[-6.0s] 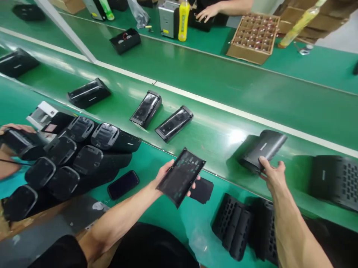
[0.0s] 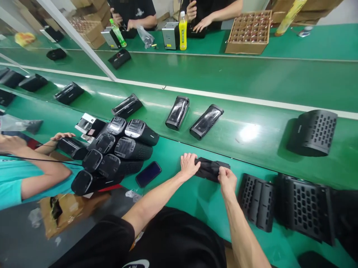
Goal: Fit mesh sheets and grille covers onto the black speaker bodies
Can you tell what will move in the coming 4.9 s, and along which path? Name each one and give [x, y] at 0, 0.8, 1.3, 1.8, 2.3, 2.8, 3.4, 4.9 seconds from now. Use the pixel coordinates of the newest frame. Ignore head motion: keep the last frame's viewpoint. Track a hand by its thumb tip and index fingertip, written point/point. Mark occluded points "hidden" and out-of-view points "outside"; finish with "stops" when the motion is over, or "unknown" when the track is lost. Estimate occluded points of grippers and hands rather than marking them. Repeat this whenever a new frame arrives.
black perforated grille cover: [264, 205] [264, 205] [288, 212] [218, 204] [215, 211] [207, 210] [208, 213] [218, 226]
black mesh sheet: [209, 170] hidden hidden [237, 245] [223, 227] [209, 215] [207, 216] [218, 227]
left hand: [199, 163]/[197, 159] [205, 165]/[208, 167] [207, 158]/[204, 159] [212, 189]/[208, 186] [207, 210]/[205, 196] [205, 217]/[208, 202] [198, 203]/[201, 199] [206, 202]/[199, 198]
right hand: [221, 165]/[219, 170] [257, 213]/[268, 217] [294, 230]/[302, 229] [237, 211]/[235, 210] [235, 207]/[234, 205] [217, 216]/[220, 206] [219, 223]/[219, 215] [237, 225]/[240, 227]

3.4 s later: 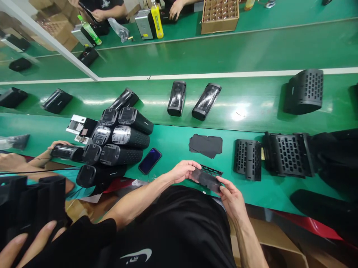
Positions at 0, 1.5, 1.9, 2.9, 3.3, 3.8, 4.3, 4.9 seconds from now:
black perforated grille cover: [207, 177] [219, 188] [296, 216] [319, 208] [311, 201] [301, 196] [301, 190] [295, 189]
black mesh sheet: [207, 180] [217, 187] [282, 210] [303, 201] [299, 196] [290, 192] [290, 187] [285, 187]
left hand: [197, 171]/[200, 169] [205, 172]/[199, 171] [261, 193]/[241, 180] [279, 197]/[259, 177] [267, 191]/[257, 174] [262, 186]/[251, 171] [264, 182]/[247, 168] [259, 178]/[248, 168]
right hand: [219, 185]/[218, 180] [234, 183]/[238, 185] [314, 206]/[307, 199] [338, 200]/[322, 188] [329, 193]/[318, 184] [319, 190]/[310, 182] [323, 187]/[310, 177] [307, 184]/[305, 178]

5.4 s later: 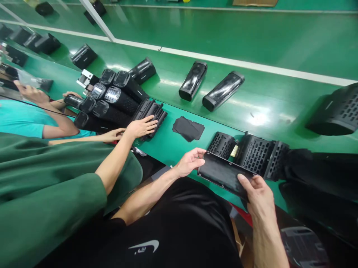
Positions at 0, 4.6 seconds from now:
left hand: [204, 161]/[207, 153] [220, 129]/[224, 98]
right hand: [240, 174]/[249, 180] [245, 187]/[282, 159]

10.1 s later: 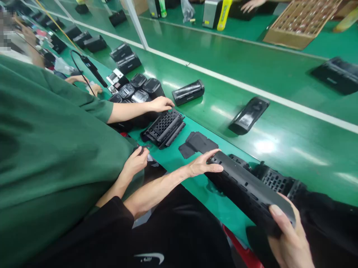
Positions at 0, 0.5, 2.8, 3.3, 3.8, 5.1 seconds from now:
black perforated grille cover: [246, 195] [244, 178] [351, 141] [351, 141] hidden hidden
black speaker body: [249, 191] [248, 181] [340, 140] [340, 140] hidden hidden
black perforated grille cover: hidden hidden [231, 171] [216, 183] [202, 185] [202, 185]
left hand: [222, 166]/[222, 150] [222, 164]/[221, 142] unknown
right hand: [274, 203]/[277, 191] [268, 190]/[263, 185] [218, 179]/[236, 182] [232, 192]/[216, 186] [201, 148]/[203, 150] [210, 142]/[215, 146]

